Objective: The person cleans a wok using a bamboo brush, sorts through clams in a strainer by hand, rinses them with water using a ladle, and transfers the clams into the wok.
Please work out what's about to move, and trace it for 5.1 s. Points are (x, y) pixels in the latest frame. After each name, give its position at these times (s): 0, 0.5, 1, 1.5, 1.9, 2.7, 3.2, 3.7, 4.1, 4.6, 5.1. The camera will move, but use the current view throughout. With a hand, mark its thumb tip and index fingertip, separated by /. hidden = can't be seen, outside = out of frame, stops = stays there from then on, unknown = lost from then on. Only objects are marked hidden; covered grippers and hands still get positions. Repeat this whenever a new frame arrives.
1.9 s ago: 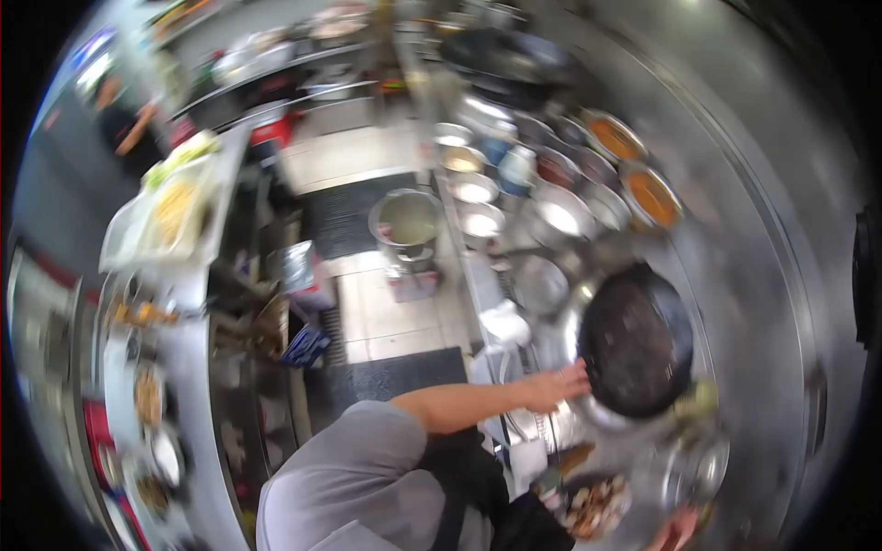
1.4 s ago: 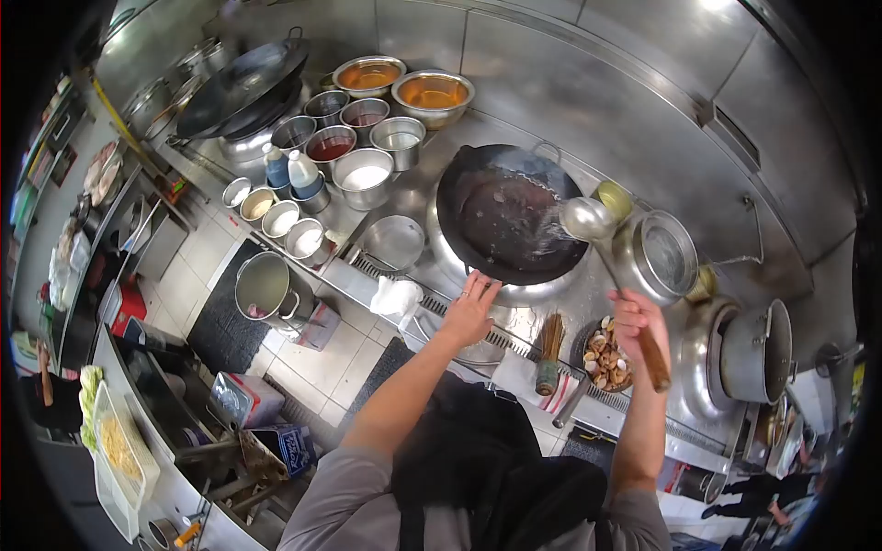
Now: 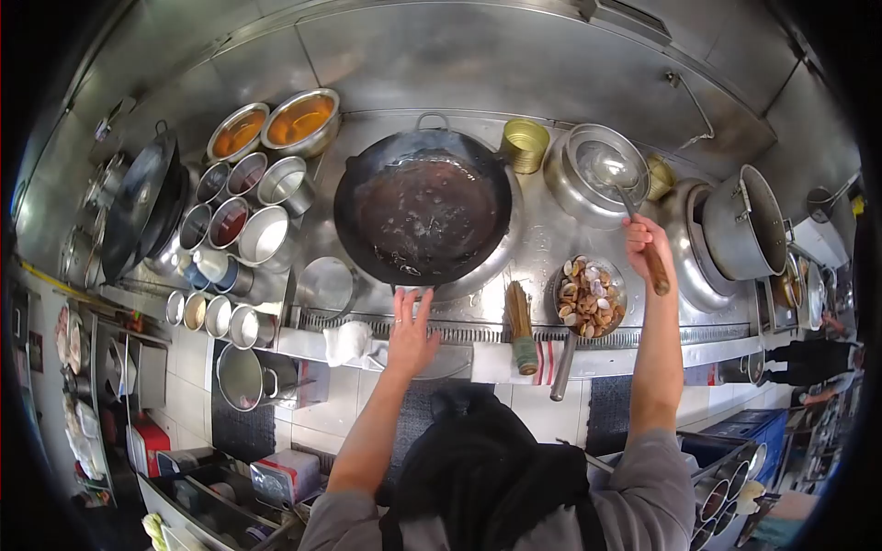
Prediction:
steel ladle with wooden handle: (631, 209) (522, 245) (500, 231) (635, 210) (632, 200) (547, 239) (626, 219) (661, 201) (677, 211) (689, 252) (675, 258)
metal strainer with clams: (588, 299) (588, 299) (588, 299) (588, 299) (588, 299) (588, 299) (588, 299) (608, 276) (632, 259) (611, 263) (607, 266)
left hand: (435, 334)/(430, 292) (431, 339)/(426, 297) (435, 337)/(428, 295) (445, 331)/(436, 290) (446, 327)/(438, 288) (437, 325)/(432, 292) (554, 397)/(542, 380) (594, 357)/(577, 354) (630, 306)/(622, 290) (630, 263)/(622, 244) (618, 252)/(612, 239)
right hand: (636, 213)/(631, 220) (538, 261)/(534, 269) (513, 294)/(524, 276) (624, 228)/(632, 228) (634, 209)/(636, 215) (556, 254)/(559, 263) (625, 261)/(629, 249) (662, 222)/(661, 221) (689, 227)/(680, 229) (709, 279)/(700, 278) (697, 299)/(691, 289)

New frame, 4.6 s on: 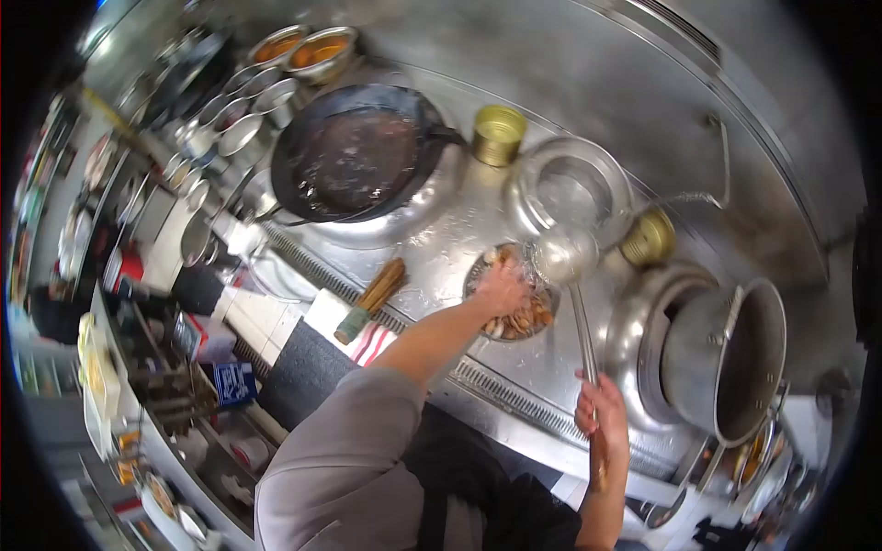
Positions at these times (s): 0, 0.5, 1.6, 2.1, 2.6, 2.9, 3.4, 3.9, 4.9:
steel ladle with wooden handle: (582, 331) (563, 332) (607, 261) (615, 270) (623, 294) (625, 317) (592, 330) (621, 347) (563, 375)
handful of clams: hidden hidden (491, 258) (488, 262) (513, 285) (506, 278) (509, 282) (494, 254) (361, 177)
left hand: (525, 306)/(531, 280) (521, 286)/(522, 268) (511, 268)/(500, 249) (513, 261)/(497, 257) (523, 301)/(541, 272) (518, 297)/(522, 275) (522, 279)/(519, 273) (493, 244)/(504, 245) (346, 166)/(329, 148)
right hand: (587, 382)/(580, 374) (564, 397)/(571, 381) (594, 277)/(595, 281) (622, 293)/(611, 293) (635, 326)/(620, 323) (631, 351)/(617, 347) (584, 392)/(585, 378) (598, 398)/(603, 385) (555, 419)/(560, 415)

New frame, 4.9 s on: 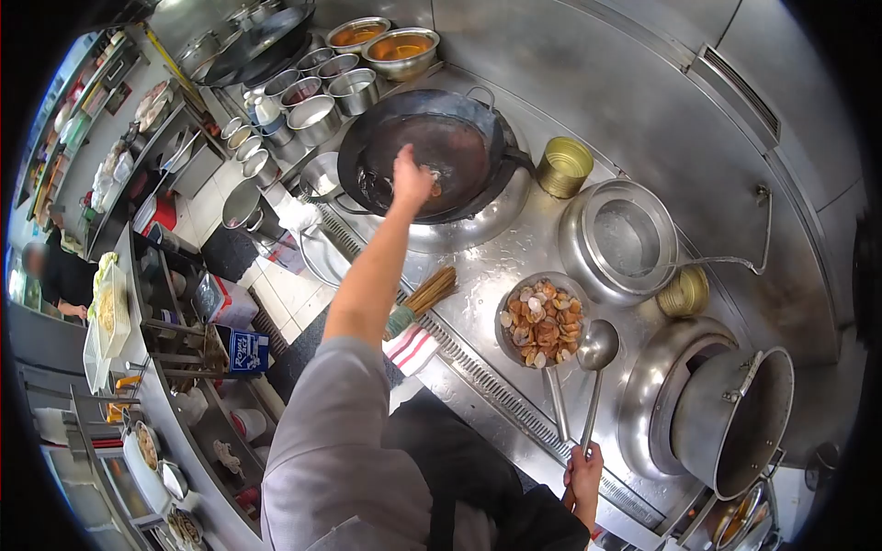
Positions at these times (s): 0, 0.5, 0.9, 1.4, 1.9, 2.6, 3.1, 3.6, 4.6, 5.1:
steel ladle with wooden handle: (593, 406) (597, 406) (581, 399) (582, 397) (579, 399) (568, 415) stops
handful of clams: hidden hidden hidden hidden hidden (567, 333) (547, 317) (548, 305) (568, 310) (562, 314)
left hand: (422, 168)/(409, 147) (535, 361)/(551, 321) (528, 359)/(552, 325) (555, 365)/(584, 344) (564, 352)/(573, 342) (568, 353)/(575, 339) (548, 295)/(553, 297) (543, 291)/(544, 283) (560, 301)/(560, 292) (562, 289)/(576, 298)
right hand: (574, 448)/(578, 444) (573, 445)/(589, 437) (552, 432)/(572, 426) (556, 425)/(570, 423) (556, 428)/(573, 419) (585, 318)/(562, 313) (563, 321)/(552, 301) (562, 314)/(567, 298) (578, 321)/(586, 305) (568, 338)/(578, 316)

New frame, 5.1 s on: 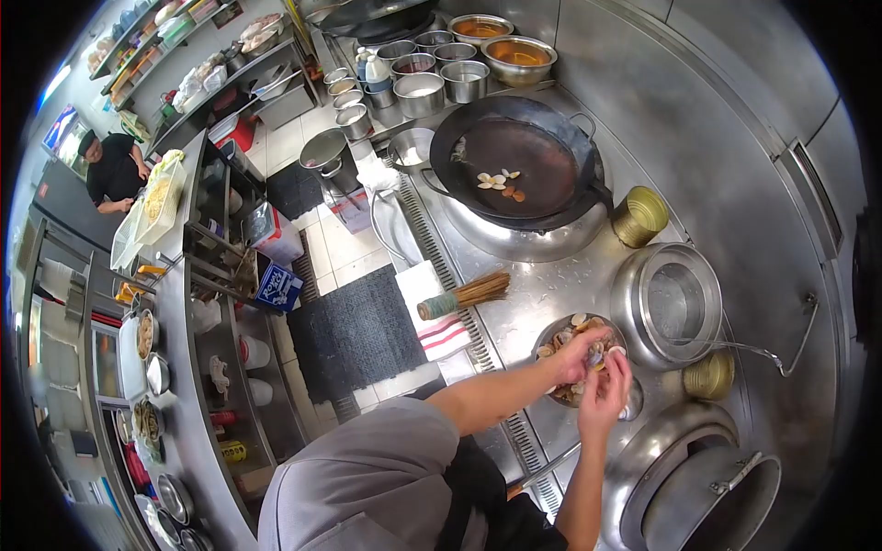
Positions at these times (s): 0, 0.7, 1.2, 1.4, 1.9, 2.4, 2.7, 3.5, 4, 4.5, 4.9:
steel ladle with wooden handle: (565, 455) (640, 444) (671, 358) (670, 379) (639, 421) (628, 441) (604, 449) (589, 432) (592, 434) (592, 434) hidden
handful of clams: (598, 351) (564, 341) (562, 339) (578, 341) (591, 361) (591, 302) (526, 181) (511, 177) stops
handful of clams: hidden hidden hidden hidden hidden hidden hidden (581, 353) (588, 328) (586, 329) (573, 343)
left hand: (606, 328)/(615, 341) (592, 323)/(604, 318) (592, 326)/(607, 318) (598, 328)/(611, 322) (617, 342)/(624, 351) (598, 275)/(607, 284) (538, 155)/(532, 163) (572, 371)/(584, 369) (597, 321)/(599, 322) (587, 304)/(599, 326) (584, 323)/(589, 329)
right hand: (597, 375)/(614, 356) (601, 467)/(608, 467) (669, 363)/(657, 366) (668, 395)/(655, 391) (611, 454)/(612, 448) (588, 467)/(604, 465) (571, 470)/(583, 472) (564, 450)/(585, 445) (583, 387)/(605, 376) (572, 380)/(595, 365) (579, 370)/(593, 366)

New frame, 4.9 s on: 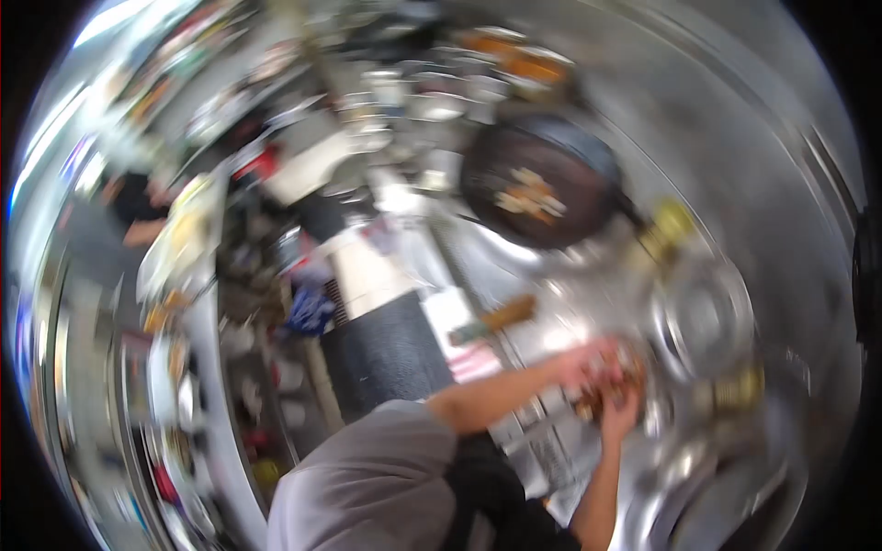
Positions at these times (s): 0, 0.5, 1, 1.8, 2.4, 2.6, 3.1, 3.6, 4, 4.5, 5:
steel ladle with wooden handle: hidden hidden hidden (614, 460) (698, 402) (700, 384) (697, 406) (668, 434) (683, 419) (683, 390) (678, 375)
handful of clams: (601, 364) (617, 360) (617, 357) (608, 344) (606, 351) (604, 346) (608, 355) (637, 366) (629, 331) (556, 188) (532, 196)
left hand: (611, 344)/(616, 349) (613, 341)/(618, 350) (617, 347)/(620, 358) (617, 337)/(624, 331) (621, 347)/(630, 334) (615, 357)/(628, 332) (627, 354)/(631, 340) (650, 356)/(653, 353) (630, 326)/(632, 312) (539, 185)/(522, 180) (585, 386)/(606, 362)
right hand: (607, 390)/(622, 385) (619, 375)/(624, 373) (607, 375)/(618, 369) (577, 483)/(591, 484) (673, 425)/(670, 426) (688, 390)/(681, 396) (684, 442)/(671, 435) (625, 482)/(631, 473) (650, 444)/(656, 440) (655, 418)/(658, 421) (664, 394)/(674, 399)

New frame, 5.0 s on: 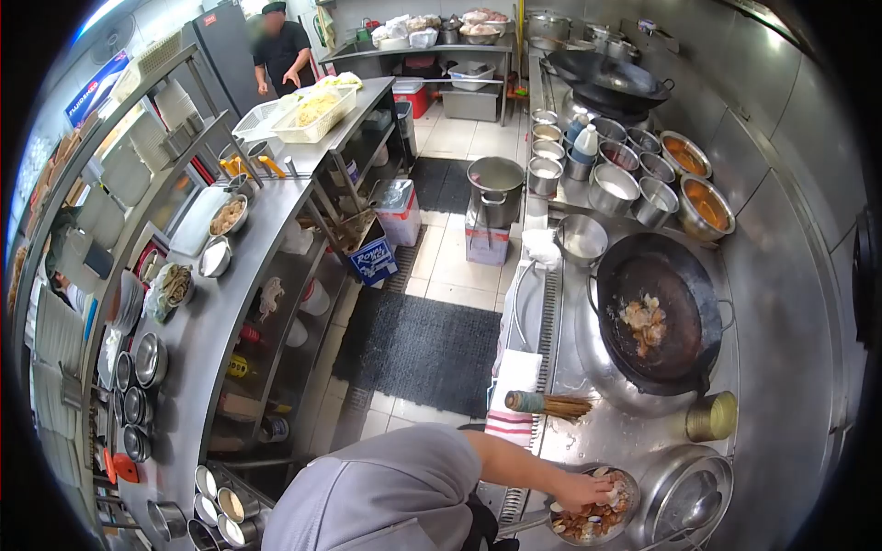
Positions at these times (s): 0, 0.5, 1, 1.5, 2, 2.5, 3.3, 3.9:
steel ladle with wooden handle: (661, 540) (661, 540) outside outside outside outside outside outside
handful of clams: hidden hidden hidden hidden hidden (598, 497) (615, 502) (606, 508)
left hand: (580, 507)/(608, 499) (566, 518)/(604, 501) (564, 511)/(579, 509) (578, 504)/(596, 501) (564, 512)/(594, 509) (584, 506)/(602, 503) (626, 490)/(631, 496) (621, 504)/(623, 504)
right hand: (627, 549)/outside outside outside outside outside outside outside outside

